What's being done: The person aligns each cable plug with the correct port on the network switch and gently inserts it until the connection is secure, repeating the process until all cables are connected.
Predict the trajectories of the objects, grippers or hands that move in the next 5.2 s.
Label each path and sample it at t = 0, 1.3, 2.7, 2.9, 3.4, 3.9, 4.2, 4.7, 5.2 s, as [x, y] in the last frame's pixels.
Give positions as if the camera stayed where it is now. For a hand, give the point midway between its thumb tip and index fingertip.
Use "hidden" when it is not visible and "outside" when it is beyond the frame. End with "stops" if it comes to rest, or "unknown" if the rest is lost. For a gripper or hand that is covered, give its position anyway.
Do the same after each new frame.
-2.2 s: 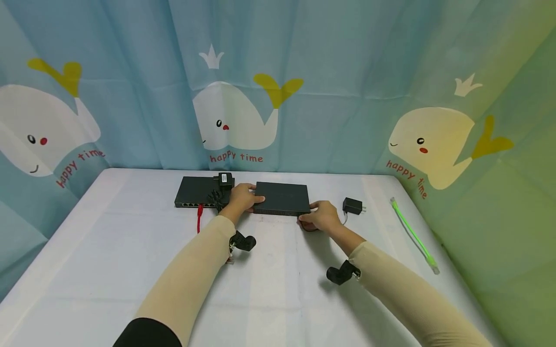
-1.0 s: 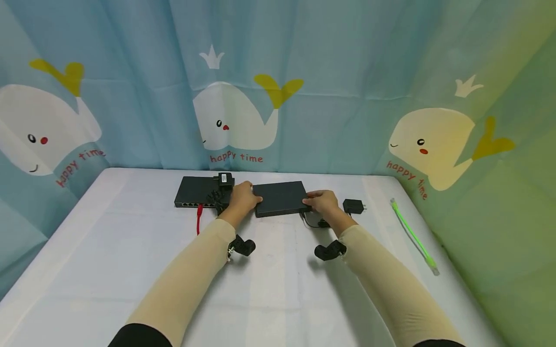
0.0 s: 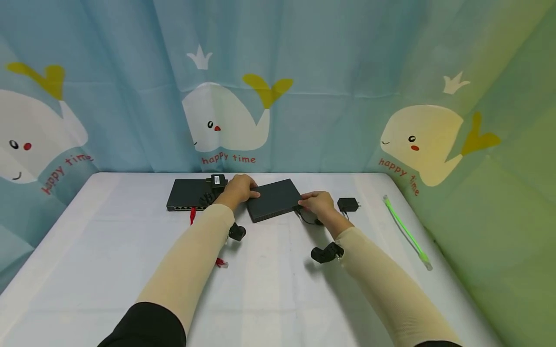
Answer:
black network switch: [273, 200] [273, 204] [272, 208] [272, 209] stops
left hand: [269, 191] [267, 200] [267, 210] [268, 213] [269, 216] [271, 223] [269, 200] [273, 190] [272, 190]
right hand: [311, 199] [293, 211] [297, 212] [300, 212] [300, 212] [300, 211] [300, 211] [300, 213] [300, 222]

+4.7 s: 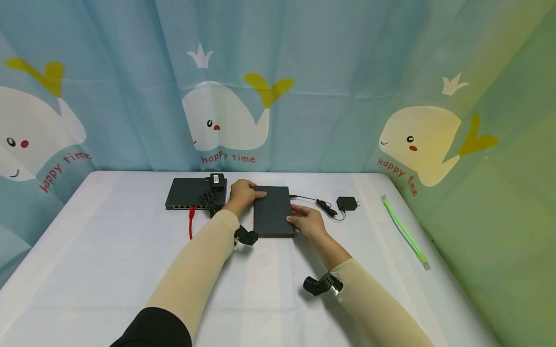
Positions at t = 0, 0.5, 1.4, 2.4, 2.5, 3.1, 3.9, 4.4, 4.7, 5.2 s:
black power adapter with cord: [346, 203] [346, 203] [345, 202] [346, 201] [345, 201] [342, 200] [339, 199] [337, 199] [333, 199] [328, 197]
right hand: [299, 212] [299, 221] [304, 219] [304, 218] [305, 217] [310, 211] [314, 220] [312, 218] [313, 212] [312, 205]

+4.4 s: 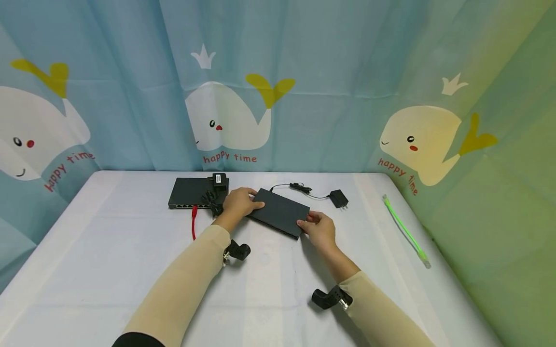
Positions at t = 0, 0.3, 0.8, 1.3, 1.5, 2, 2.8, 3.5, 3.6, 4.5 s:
black network switch: [279, 213] [279, 211] [279, 207] [277, 204] stops
black power adapter with cord: [338, 199] [334, 198] [329, 196] [325, 193] stops
green ethernet cable: [406, 231] [406, 231] [406, 231] [406, 231] [406, 231] [406, 231] [406, 231] [406, 231] [406, 231] [396, 217]
right hand: [314, 217] [315, 212] [314, 204] [313, 200] [312, 198] [311, 197] [318, 192] [394, 186] [397, 188] [395, 199]

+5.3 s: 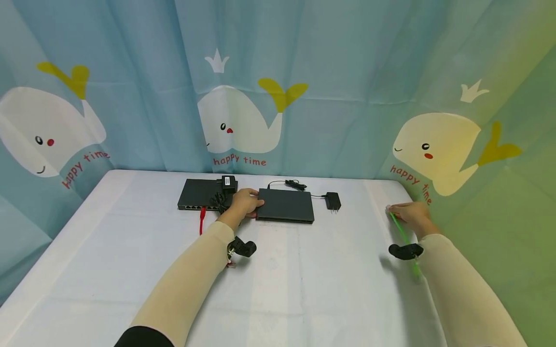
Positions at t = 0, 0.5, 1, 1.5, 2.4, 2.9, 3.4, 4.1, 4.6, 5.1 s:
green ethernet cable: [406, 240] [389, 247] [374, 256] [364, 263] [350, 275] [339, 276] [331, 276] [320, 271] stops
right hand: [398, 211] [388, 209] [375, 214] [363, 220] [346, 230] [337, 230] [327, 231] [322, 229] stops

